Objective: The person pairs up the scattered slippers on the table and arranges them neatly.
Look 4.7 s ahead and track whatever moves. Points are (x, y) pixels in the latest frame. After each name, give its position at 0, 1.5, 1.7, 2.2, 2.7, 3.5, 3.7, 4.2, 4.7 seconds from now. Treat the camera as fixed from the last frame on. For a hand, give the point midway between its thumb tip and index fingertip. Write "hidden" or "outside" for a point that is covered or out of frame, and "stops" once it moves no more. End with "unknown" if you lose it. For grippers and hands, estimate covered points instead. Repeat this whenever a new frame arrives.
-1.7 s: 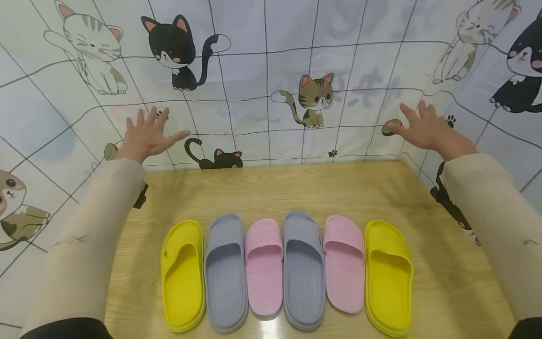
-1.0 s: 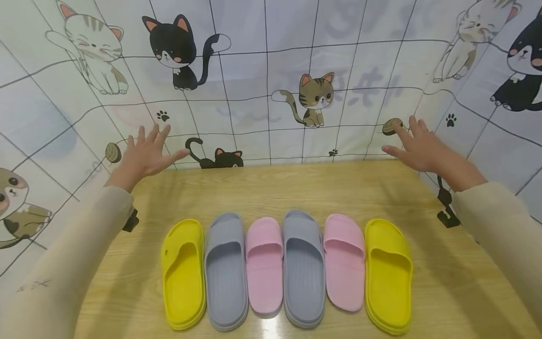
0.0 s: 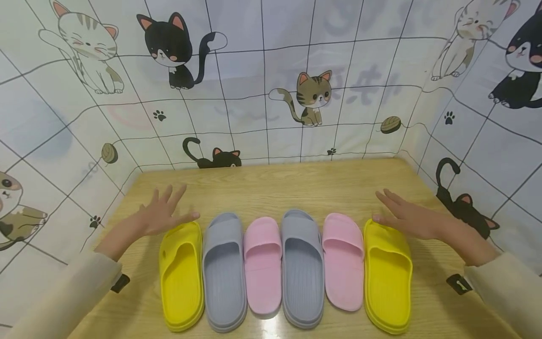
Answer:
yellow slipper: (181, 274) (181, 275) (182, 275) (182, 276) (182, 275) (181, 264) (181, 258) (183, 246) (183, 245)
yellow slipper: (387, 275) (388, 273) (388, 274) (389, 274) (389, 274) (395, 256) (396, 252) (395, 240) (394, 238)
left hand: (193, 199) (197, 233) (198, 231) (198, 235) (197, 237) (198, 229) (198, 225) (196, 216) (198, 222)
right hand: (379, 206) (374, 234) unknown

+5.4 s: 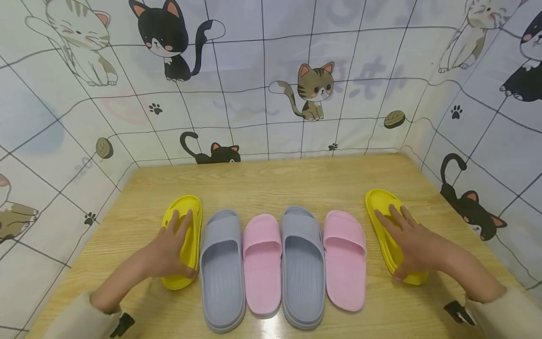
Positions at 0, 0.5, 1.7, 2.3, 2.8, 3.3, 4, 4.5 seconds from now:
yellow slipper: (181, 242) (181, 237) (182, 222) (183, 219) (184, 217) (185, 214) (187, 209) (186, 209)
yellow slipper: (395, 236) (395, 232) (388, 204) (386, 193) (385, 187) (384, 183) stops
left hand: (198, 243) (197, 240) (198, 225) (199, 222) (200, 221) (200, 218) (201, 211) (201, 211)
right hand: (386, 245) (387, 241) (383, 210) (382, 198) (381, 192) (383, 187) (382, 183) (382, 181)

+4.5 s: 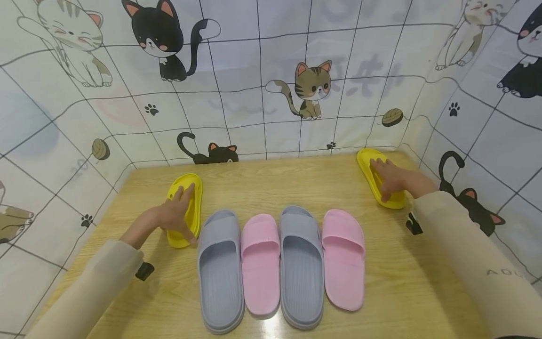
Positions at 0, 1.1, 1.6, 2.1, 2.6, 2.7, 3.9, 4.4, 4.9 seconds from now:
yellow slipper: (184, 210) (188, 200) (192, 195) (199, 192) (201, 192) (201, 192) (205, 189) (224, 186) (231, 185)
left hand: (199, 212) (203, 202) (205, 195) (208, 187) (215, 187) (215, 187) (218, 187) (237, 182) (246, 181)

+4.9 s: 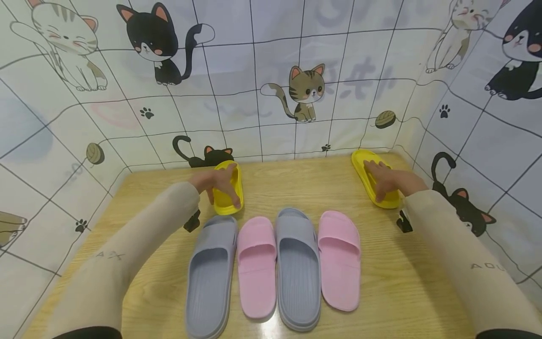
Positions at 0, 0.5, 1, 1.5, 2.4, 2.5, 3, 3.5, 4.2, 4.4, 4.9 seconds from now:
yellow slipper: (227, 187) (239, 187) (253, 186) (268, 185) (292, 183) (295, 183) (305, 183) (316, 181) (320, 181) (322, 181) (327, 181)
left hand: (241, 183) (254, 183) (268, 182) (283, 180) (309, 178) (312, 179) (323, 179) (334, 178) (340, 181) (341, 182) (344, 185)

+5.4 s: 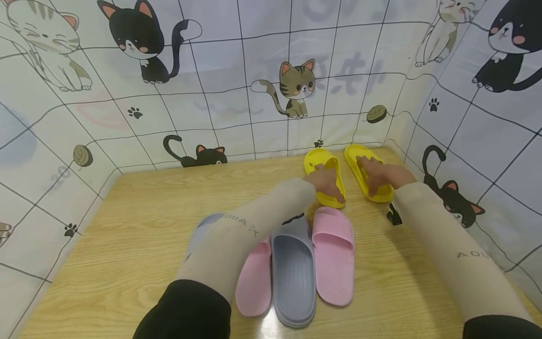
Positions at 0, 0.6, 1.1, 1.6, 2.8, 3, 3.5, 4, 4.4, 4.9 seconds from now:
yellow slipper: (325, 178) (335, 178) (342, 177) stops
pink slipper: (255, 270) (255, 270) (255, 270) (255, 270) (255, 270) (255, 270) (255, 270) (249, 267) (243, 267) (238, 267)
left hand: (343, 185) (350, 185) (357, 185) (352, 186) (287, 161) (276, 184) (259, 230) (251, 236) (246, 238) (239, 238)
right hand: (367, 176) (367, 176) (367, 176) (367, 175) (340, 175) (331, 194) (328, 224) (328, 224) (322, 223) (321, 223)

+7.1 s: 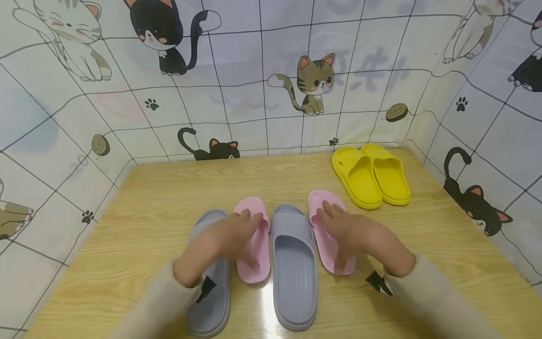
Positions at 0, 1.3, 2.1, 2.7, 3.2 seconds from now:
pink slipper: (252, 239) (250, 231) (251, 210) (252, 204) (255, 200)
pink slipper: (332, 232) (328, 222) (326, 209) (324, 202) (322, 198)
left hand: (263, 244) (262, 242) (261, 216) (263, 212) (266, 210)
right hand: (329, 241) (326, 234) (324, 220) (321, 212) (321, 207)

